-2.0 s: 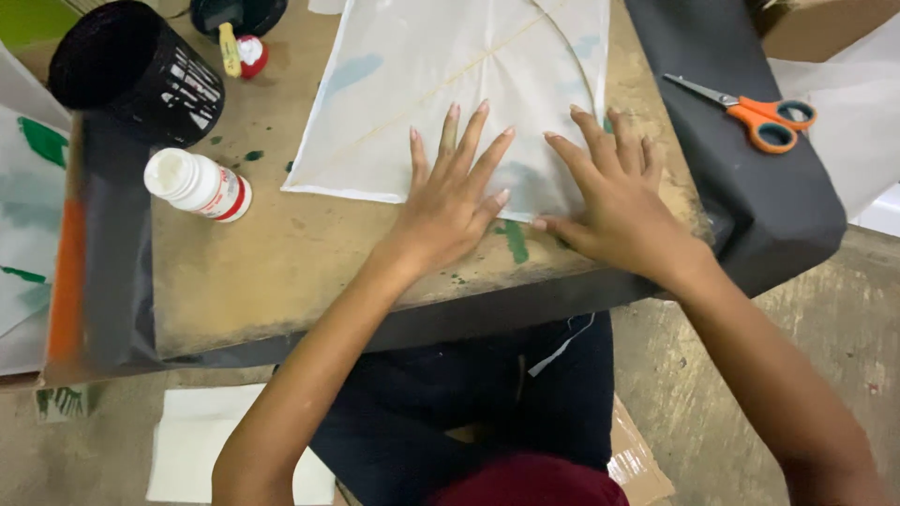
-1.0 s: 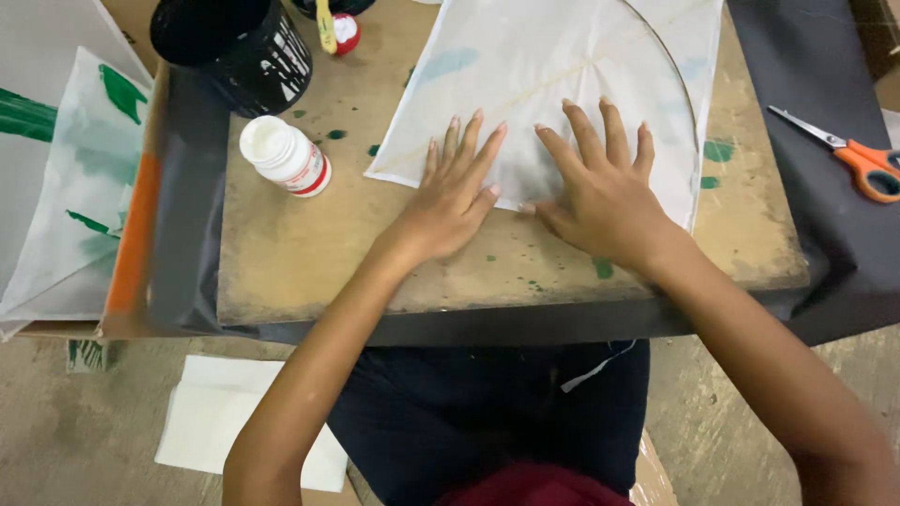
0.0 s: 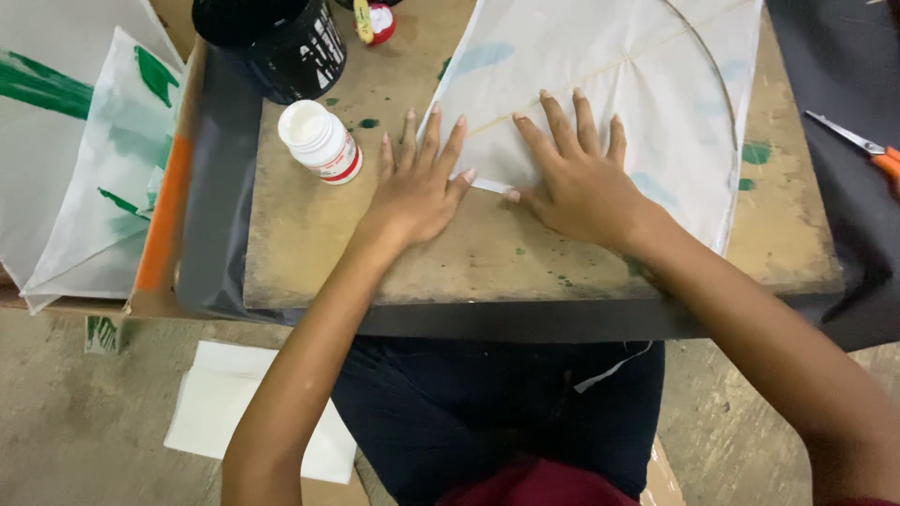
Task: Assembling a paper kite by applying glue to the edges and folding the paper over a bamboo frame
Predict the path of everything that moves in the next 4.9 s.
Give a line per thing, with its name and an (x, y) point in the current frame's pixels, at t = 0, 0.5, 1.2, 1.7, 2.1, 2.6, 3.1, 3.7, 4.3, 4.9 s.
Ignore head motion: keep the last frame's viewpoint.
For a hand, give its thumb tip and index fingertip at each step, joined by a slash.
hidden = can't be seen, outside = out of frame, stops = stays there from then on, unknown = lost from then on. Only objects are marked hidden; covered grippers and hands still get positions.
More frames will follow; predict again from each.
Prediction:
white diamond paper kite: (596, 84) (583, 89) (581, 87) (622, 46) outside (596, 21) (579, 133) (571, 140) stops
left hand: (471, 170)/(462, 119) (600, 235)/(610, 146) (603, 257)/(608, 168) (609, 185)/(632, 132) (400, 71)/(397, 3) (435, 62)/(458, 43) (469, 102)/(378, 78) (537, 176)/(525, 119) (596, 203)/(599, 166) (605, 206)/(615, 151)
right hand: (502, 196)/(519, 117) (736, 109)/(759, 65) (802, 109)/(814, 71) outside (668, 70)/outside (587, 84)/outside (550, 149)/(557, 65) (570, 130)/(576, 56) (611, 99)/outside (601, 35)/outside

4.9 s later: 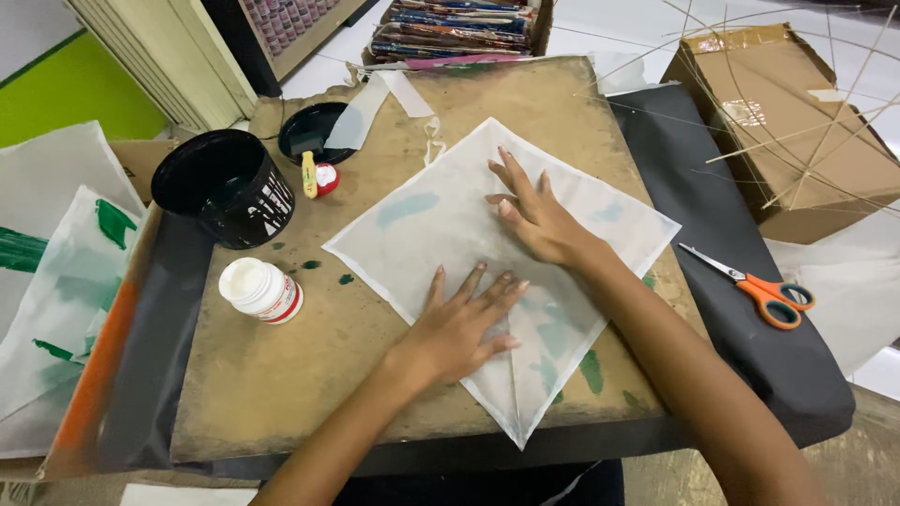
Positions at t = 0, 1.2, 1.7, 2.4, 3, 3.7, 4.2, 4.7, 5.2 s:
white diamond paper kite: (503, 263) (507, 263) (508, 267) (530, 255) stops
black paint can: (224, 188) (224, 188) (224, 188) (224, 188) (224, 188) (241, 187) (240, 192) (247, 178) (250, 175)
yellow-handled paintbrush: (308, 167) (308, 167) (308, 167) (308, 167) (304, 168) (307, 159) (297, 128) (264, 154) (272, 159)
left hand: (519, 340)/(525, 287) (509, 337)/(527, 279) (521, 347)/(532, 288) (375, 259)/(366, 235) (265, 206)/(264, 194) (206, 151)/(213, 140) (169, 166)/(154, 142) (168, 172)/(148, 120) (164, 162)/(159, 120)
right hand: (496, 201)/(497, 149) (519, 189)/(517, 137) (507, 186)/(514, 123) (409, 226)/(393, 184) (320, 208)/(305, 175) (300, 186)/(293, 170) (290, 137)/(278, 107) (259, 147)/(243, 118) (251, 144)/(245, 120)

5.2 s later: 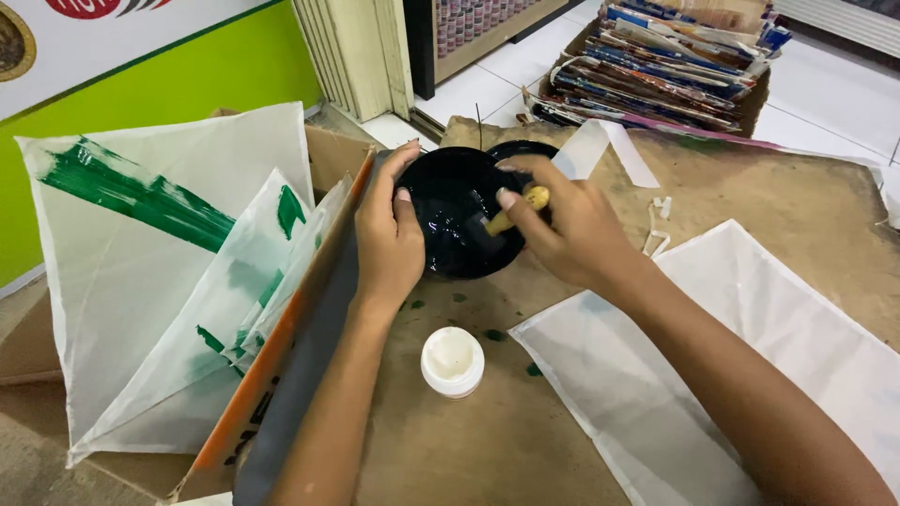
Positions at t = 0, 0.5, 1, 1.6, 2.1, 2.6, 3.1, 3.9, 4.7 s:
black paint can: (458, 215) (464, 215) (463, 215) (453, 213) (449, 214) (440, 219) (433, 221) (442, 221) (444, 221)
yellow-handled paintbrush: (506, 215) (512, 201) (499, 229) (547, 165) (531, 180) (463, 186) (533, 149) (546, 161) (533, 154)
left hand: (398, 191)/(415, 148) (398, 191)/(421, 151) (405, 190)/(424, 153) (394, 191)/(407, 151) (383, 191)/(397, 153) (378, 193)/(390, 149) (377, 191)/(375, 153) (425, 188)/(426, 159) (429, 192)/(430, 162)
right hand: (506, 200)/(503, 169) (516, 183)/(512, 155) (498, 217)/(481, 182) (585, 122)/(575, 113) (535, 165)/(543, 123) (472, 185)/(457, 120) (563, 101)/(565, 63) (554, 132)/(552, 106) (531, 129)/(529, 100)

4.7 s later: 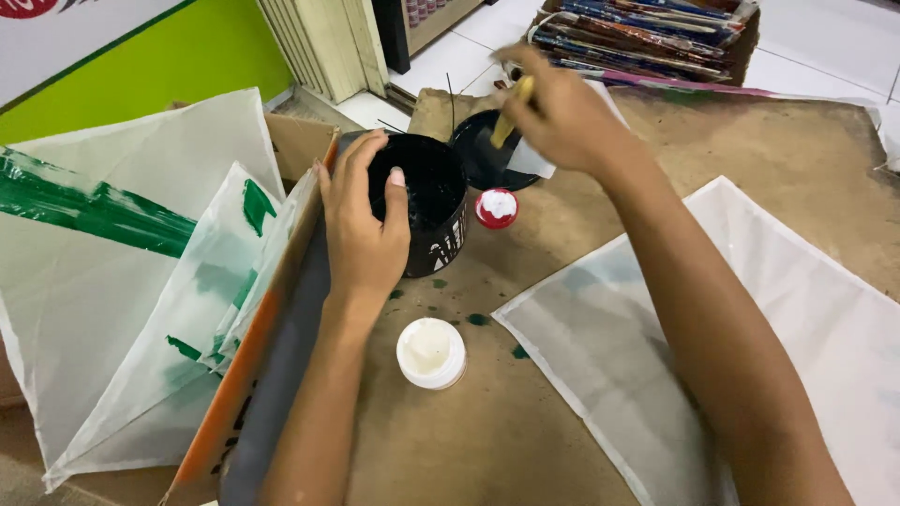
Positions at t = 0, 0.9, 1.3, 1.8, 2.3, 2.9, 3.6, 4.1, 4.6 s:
yellow-handled paintbrush: (505, 124) (505, 132) (528, 99) (523, 117) (520, 105) (511, 124) (508, 106) (491, 114) (525, 81)
left hand: (392, 175)/(389, 142) (397, 176)/(390, 143) (399, 178)/(390, 143) (396, 178)/(387, 140) (401, 180)/(387, 141) (405, 181)/(376, 132) (409, 181)/(377, 130) (406, 181)/(375, 128) (407, 180)/(386, 137)
right hand: (500, 96)/(496, 63) (503, 108)/(497, 75) (541, 55)/(547, 36) (519, 91)/(522, 69) (517, 84)/(525, 44) (501, 105)/(500, 60) (504, 60)/(513, 35) (478, 71)/(485, 48) (532, 30)/(534, 3)

